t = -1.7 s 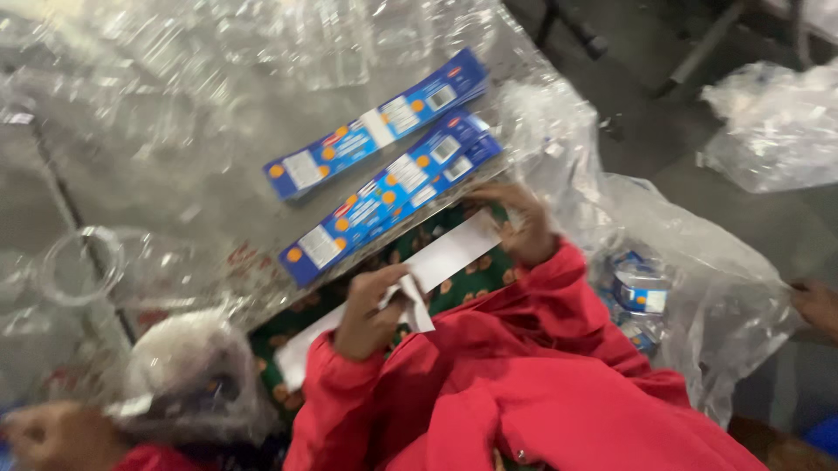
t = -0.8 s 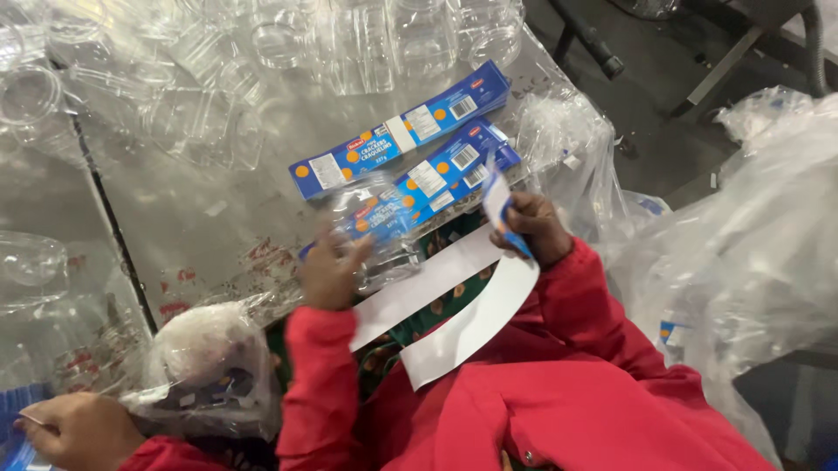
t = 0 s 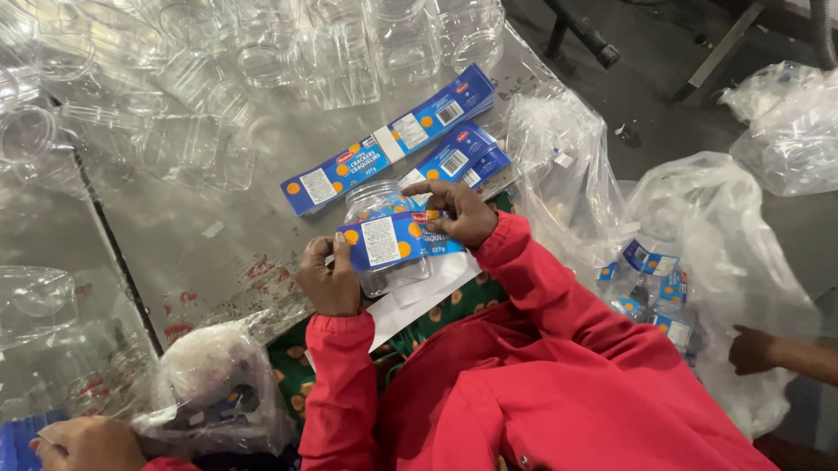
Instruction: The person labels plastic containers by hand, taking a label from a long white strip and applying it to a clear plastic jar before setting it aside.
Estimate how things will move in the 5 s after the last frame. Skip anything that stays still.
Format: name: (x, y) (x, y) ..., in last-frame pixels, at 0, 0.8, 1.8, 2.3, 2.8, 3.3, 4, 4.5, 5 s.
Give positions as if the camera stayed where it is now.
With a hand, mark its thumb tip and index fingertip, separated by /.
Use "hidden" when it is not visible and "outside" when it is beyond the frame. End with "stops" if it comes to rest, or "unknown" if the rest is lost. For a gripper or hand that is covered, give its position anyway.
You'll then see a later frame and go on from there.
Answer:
clear plastic jar: (386, 238) (390, 242) (405, 228) (580, 233) hidden hidden hidden hidden hidden
blue cracker label with white back: (409, 239) (377, 211) (415, 219) (580, 243) hidden hidden hidden hidden hidden
blue cracker label with white back: (416, 301) (416, 301) (416, 301) (416, 301) (421, 291) (420, 294) (383, 319) (433, 306) (404, 272)
left hand: (338, 235)/(341, 243) (344, 260)/(331, 238) (406, 274)/(388, 270) (453, 280)/(444, 257) (444, 280)/(437, 262) (415, 294)/(409, 278) (448, 296)/(448, 291) (432, 297)/(440, 273) (396, 271)/(391, 274)
right hand: (427, 233)/(405, 196) (382, 234)/(382, 206) (410, 243)/(418, 214) (612, 251)/(648, 221) (614, 276)/(645, 265) (465, 280)/(456, 264) (462, 292)/(454, 278) (538, 235)/(527, 229) (465, 296)/(454, 243)

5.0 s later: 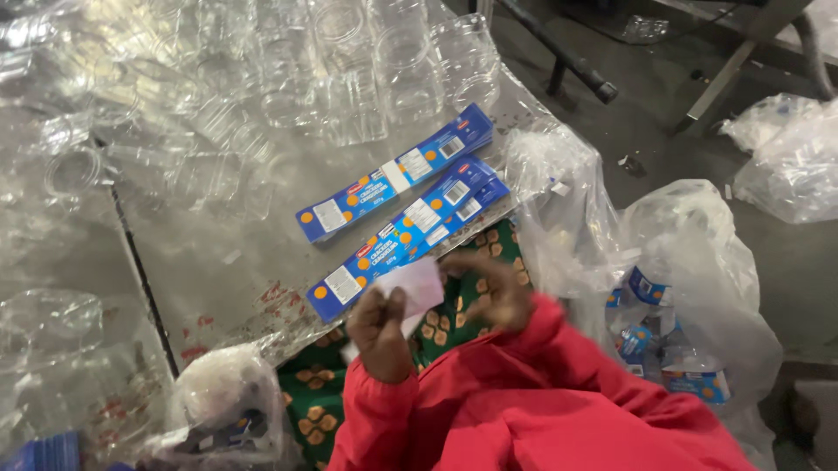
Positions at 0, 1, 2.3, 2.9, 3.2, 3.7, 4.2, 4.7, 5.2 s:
clear plastic jar: (194, 181) (194, 181) (194, 181) (247, 208) (358, 236) (378, 240) (380, 244) (397, 265) (382, 270)
blue cracker label with white back: (406, 290) (385, 333) (422, 299) (472, 294) (424, 268) (394, 244) (387, 245) (401, 249) (352, 241)
left hand: (399, 288)/(393, 291) (468, 313)/(464, 312) (291, 224)/(293, 185) (273, 239)/(225, 183) (348, 291)/(378, 249) (342, 241)/(345, 249) (342, 240)/(346, 245) (361, 260)/(345, 231) (341, 306)/(328, 257)
right hand: (465, 315)/(454, 263) (465, 301)/(469, 290) (467, 289)/(456, 284) (510, 255)/(500, 248) (429, 239)/(420, 226) (416, 244)/(398, 202) (423, 245)/(400, 204) (411, 246)/(398, 234) (398, 280)/(390, 237)

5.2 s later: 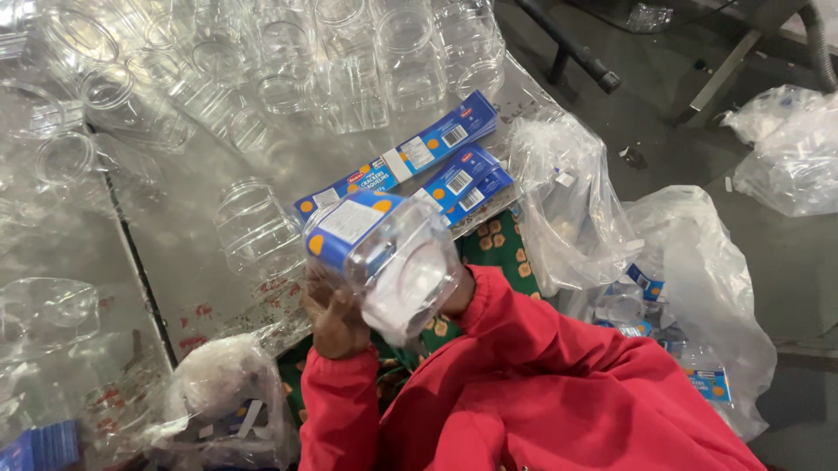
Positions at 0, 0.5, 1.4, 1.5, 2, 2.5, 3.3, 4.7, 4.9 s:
clear plastic jar: (386, 259) (376, 234) (465, 266) (514, 274) hidden hidden hidden hidden hidden
blue cracker label with white back: (356, 229) (383, 231) (487, 267) (531, 275) hidden hidden hidden hidden hidden
blue cracker label with white back: hidden hidden (407, 233) (407, 233) (416, 223) (410, 242) (385, 271) (372, 313) (359, 316)
left hand: (346, 295)/(331, 247) (386, 283)/(354, 288) (458, 296)/(451, 299) (455, 299)/(453, 284) (379, 276)/(373, 256) (376, 267)/(371, 256) (322, 307)/(301, 287) (320, 303)/(317, 284) (253, 317)/(242, 294)
right hand: (401, 270)/(392, 227) (404, 268)/(426, 206) (512, 257)/(493, 189) (537, 262)/(502, 236) (539, 268)/(531, 229) (425, 248)/(405, 222) (415, 269)/(419, 263) (421, 334)/(426, 321) (471, 302)/(470, 293)

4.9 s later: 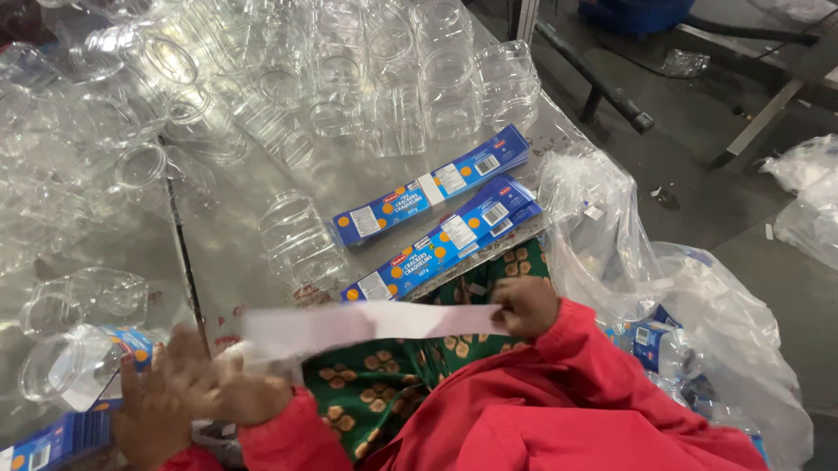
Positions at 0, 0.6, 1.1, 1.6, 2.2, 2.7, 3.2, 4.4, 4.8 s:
clear plastic jar: (300, 239) (300, 239) (300, 239) (300, 239) (300, 239) (310, 244) (398, 249) (408, 276) (409, 257)
blue cracker label with white back: (380, 322) (408, 338) (406, 353) (433, 356) (475, 287) (542, 311) (429, 264) (418, 261) (410, 254)
left hand: (284, 312)/(276, 290) (489, 340)/(486, 328) (475, 322)/(475, 326) (483, 315)/(483, 318) (438, 270)/(440, 257) (325, 268)/(281, 239) (373, 257)/(372, 258) (384, 278)/(361, 247) (390, 289)/(373, 277)
right hand: (489, 317)/(488, 309) (495, 328)/(498, 317) (493, 313)/(487, 304) (539, 268)/(544, 276) (482, 289)/(469, 284) (563, 265)/(553, 254) (438, 261)/(431, 235) (431, 248)/(426, 230) (419, 272)/(433, 227)

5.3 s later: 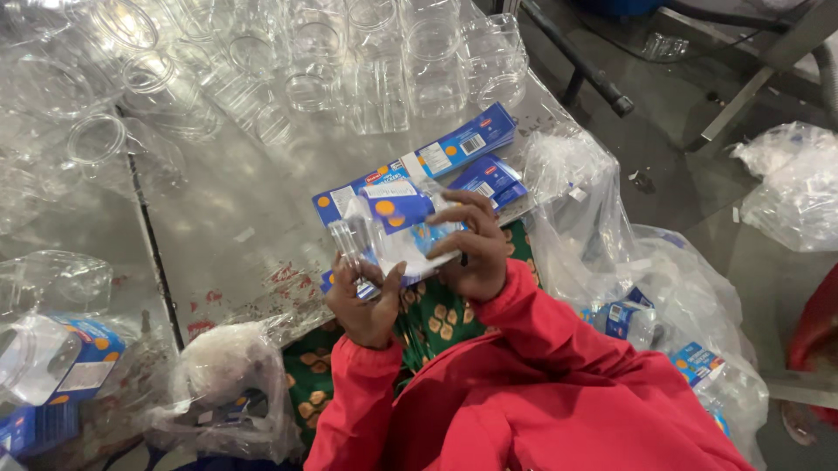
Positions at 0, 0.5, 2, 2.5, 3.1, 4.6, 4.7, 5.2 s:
clear plastic jar: (397, 238) (410, 253) hidden hidden hidden hidden hidden hidden
blue cracker label with white back: (403, 225) (429, 249) hidden hidden hidden hidden hidden hidden
blue cracker label with white back: hidden hidden (421, 307) (407, 323) (443, 326) (391, 360) (393, 365) (429, 339)
left hand: (399, 268)/(373, 275) (419, 275)/(401, 290) (410, 297)/(378, 246) (467, 315)/(465, 303) (452, 313)/(455, 298) (469, 314)/(467, 308) (463, 315)/(467, 312) (459, 299)/(461, 281)
right hand: (426, 260)/(430, 246) (432, 232)/(446, 202) (487, 323)/(469, 308) (470, 302)/(470, 286) (504, 272)/(491, 263) (480, 304)/(480, 300) (480, 304)/(479, 302) (554, 252)/(556, 250)

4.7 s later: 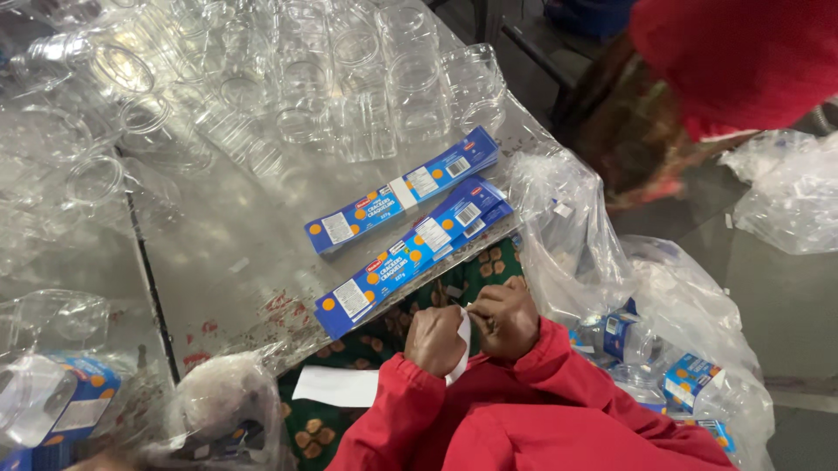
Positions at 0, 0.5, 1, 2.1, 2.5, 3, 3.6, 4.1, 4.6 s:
clear plastic jar: hidden hidden hidden (350, 261) (394, 251) (395, 261) (408, 263) (398, 235) (434, 260)
blue cracker label with white back: (386, 382) (421, 353) (448, 317) (518, 307) (417, 269) (399, 262) (399, 254) (411, 230) (455, 260)
left hand: (455, 328)/(459, 324) (450, 312)/(451, 294) (446, 297)/(450, 291) (339, 281)/(304, 245) (365, 253)/(365, 252) (356, 259)/(358, 258) (375, 282)/(373, 258) (409, 280)/(374, 276) (436, 288)/(420, 286)
right hand: (470, 316)/(468, 314) (543, 260)/(545, 258) (473, 322)/(450, 288) (524, 258)/(513, 250) (424, 270)/(415, 240) (436, 261)/(417, 225) (407, 254)/(407, 208) (439, 266)/(439, 255) (467, 253)/(474, 198)

